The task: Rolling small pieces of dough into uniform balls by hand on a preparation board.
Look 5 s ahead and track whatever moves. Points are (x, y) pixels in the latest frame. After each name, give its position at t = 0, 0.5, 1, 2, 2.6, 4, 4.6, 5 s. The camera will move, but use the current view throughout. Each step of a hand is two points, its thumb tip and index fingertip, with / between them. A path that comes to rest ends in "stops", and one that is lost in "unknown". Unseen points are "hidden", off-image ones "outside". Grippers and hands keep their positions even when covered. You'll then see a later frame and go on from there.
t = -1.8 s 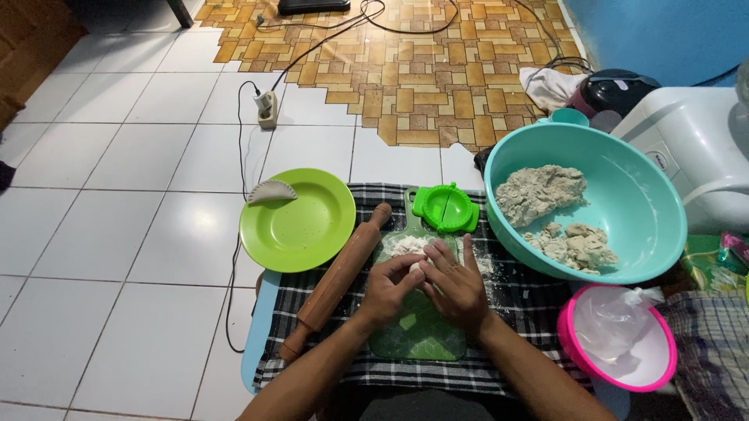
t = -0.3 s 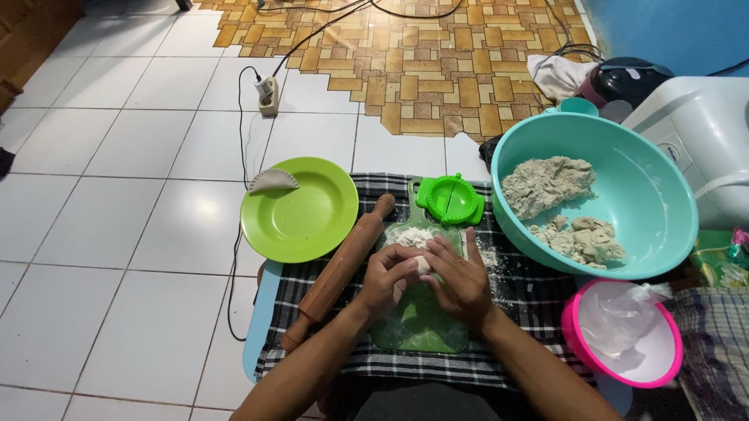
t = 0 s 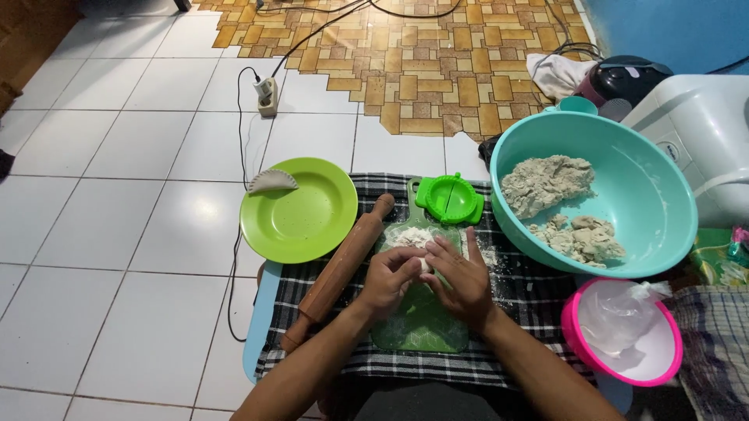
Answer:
left hand: (420, 259)/(425, 250) (417, 257)/(421, 250) (414, 256)/(421, 253) (421, 259)/(421, 255) (430, 266)/(432, 266) (425, 260)/(426, 257) (425, 263)/(424, 251) (425, 267)/(426, 261)
right hand: (422, 274)/(426, 257) (420, 270)/(428, 249) (421, 273)/(424, 254) (419, 274)/(424, 255) (416, 279)/(418, 256) (426, 269)/(428, 271) (429, 263)/(426, 265) (433, 261)/(428, 268)

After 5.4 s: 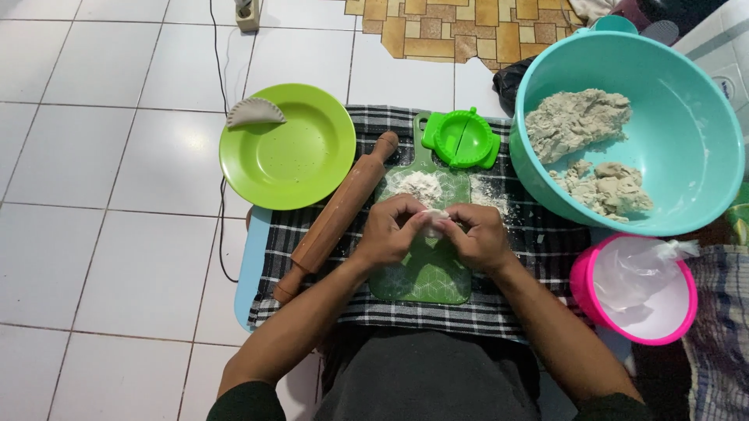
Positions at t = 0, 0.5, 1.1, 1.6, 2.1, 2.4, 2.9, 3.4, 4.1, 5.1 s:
small piece of white dough: (434, 221) (426, 212) (430, 214) (432, 214) (422, 214) (428, 203) (423, 203) (397, 193) (398, 191) hidden
left hand: (429, 214)/(430, 218) (431, 212)/(429, 207) (435, 217)/(434, 204) (433, 218)/(428, 198) (450, 224)/(435, 195) (448, 197)/(454, 198) (451, 205)/(446, 198) (432, 184)/(415, 204) (419, 176)/(425, 176) (445, 205)/(440, 182)
right hand: (435, 220)/(436, 223) (432, 221)/(433, 212) (440, 217)/(438, 210) (445, 209)/(443, 206) (425, 216)/(422, 210) (428, 203)/(437, 204) (420, 206)/(428, 191) (443, 207)/(448, 189) (453, 194)/(456, 198) (458, 189)/(461, 170)

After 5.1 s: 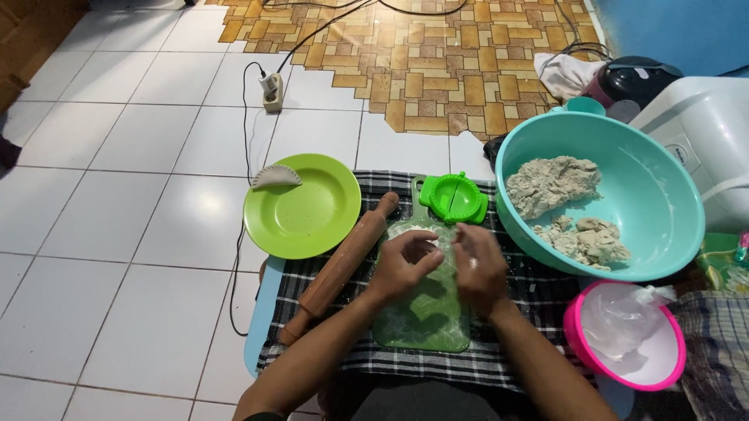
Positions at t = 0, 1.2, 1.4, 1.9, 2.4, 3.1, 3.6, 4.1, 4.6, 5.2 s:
left hand: (442, 257)/(438, 236) (429, 242)/(428, 257) (430, 243)/(427, 258) (430, 242)/(427, 258) (429, 243)/(425, 258) (429, 244)/(426, 258) (441, 266)/(442, 259) (439, 265)/(439, 267) stops
right hand: (454, 242)/(455, 226) (454, 254)/(456, 276) (460, 249)/(461, 272) (456, 248)/(455, 257) (446, 252)/(443, 235) (455, 248)/(456, 248) (458, 242)/(452, 262) (463, 240)/(449, 243) (488, 239)/(477, 223) (497, 228)/(481, 266)

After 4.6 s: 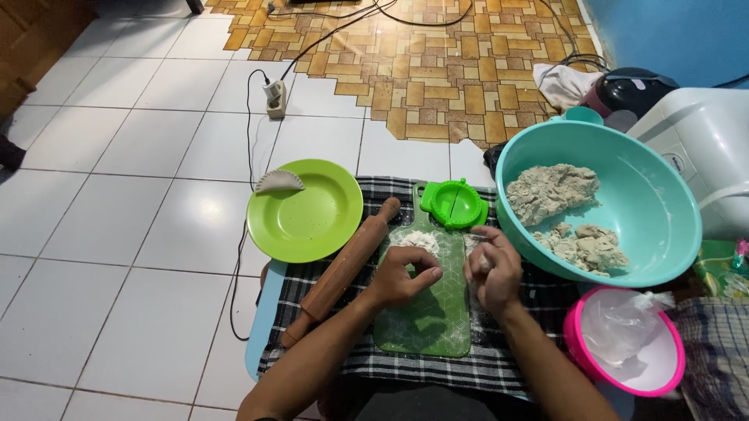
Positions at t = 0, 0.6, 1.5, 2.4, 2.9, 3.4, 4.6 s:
left hand: (439, 270)/(439, 273) (437, 269)/(439, 274) (438, 269)/(439, 275) (446, 281)/(450, 267) (422, 239)/(423, 270) (405, 241)/(420, 240) (416, 256)/(411, 253)
right hand: (486, 244)/(476, 228) (495, 233)/(479, 271) (469, 241)/(468, 234) (432, 266)/(438, 249) (418, 292)/(427, 259) (447, 265)/(450, 251) (456, 261)/(458, 258)

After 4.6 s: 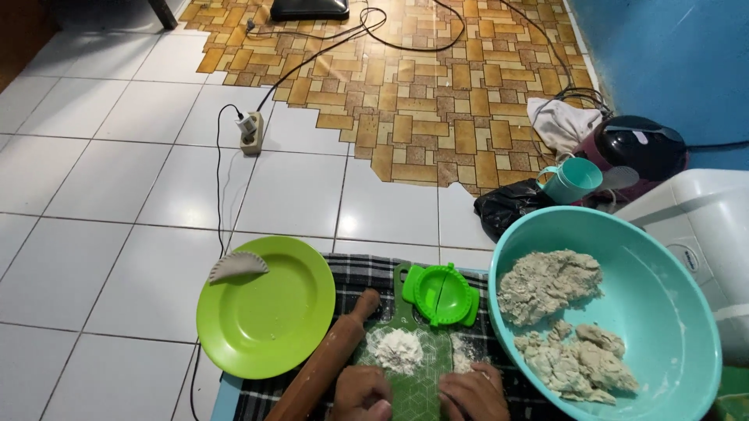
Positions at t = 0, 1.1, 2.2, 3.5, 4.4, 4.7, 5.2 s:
left hand: (389, 409)/(383, 405) (363, 393)/outside outside/(407, 409) outside/(404, 413) outside outside/(407, 416) outside/(409, 420)
right hand: (437, 395)/(439, 391) (441, 402)/outside outside/(407, 419) outside outside outside/(409, 413) outside/(412, 420)

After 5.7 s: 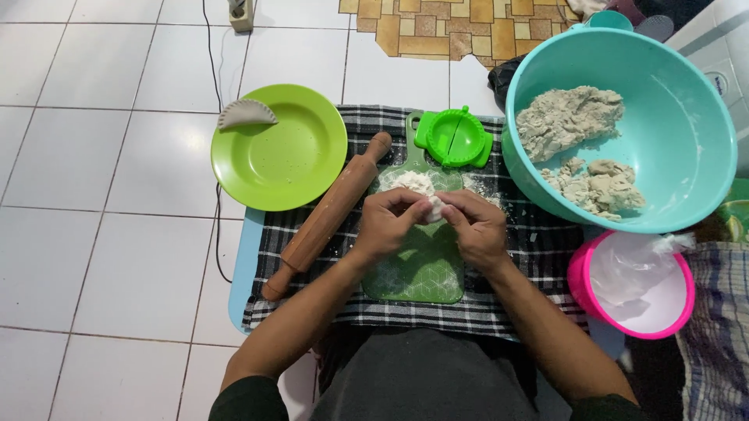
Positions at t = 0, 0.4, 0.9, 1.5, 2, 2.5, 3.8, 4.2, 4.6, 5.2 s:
small piece of white dough: (433, 209) (438, 211) (435, 209) (438, 204) (436, 207) (437, 202) (435, 219) (443, 229) (437, 216) (437, 215)
left hand: (429, 202)/(431, 196) (437, 209)/(435, 197) (437, 207)/(435, 198) (433, 203)/(435, 202) (431, 204)/(430, 209) (436, 209)/(429, 202) (433, 207)/(439, 190) (438, 225)/(443, 206) (432, 208)/(431, 201) (434, 206)/(432, 208)
right hand: (442, 205)/(437, 193) (439, 209)/(443, 194) (439, 209)/(439, 196) (439, 206)/(435, 203) (441, 205)/(436, 214) (442, 204)/(443, 201) (444, 210)/(442, 213) (447, 215)/(445, 222) (443, 209)/(439, 209) (442, 206)/(442, 204)

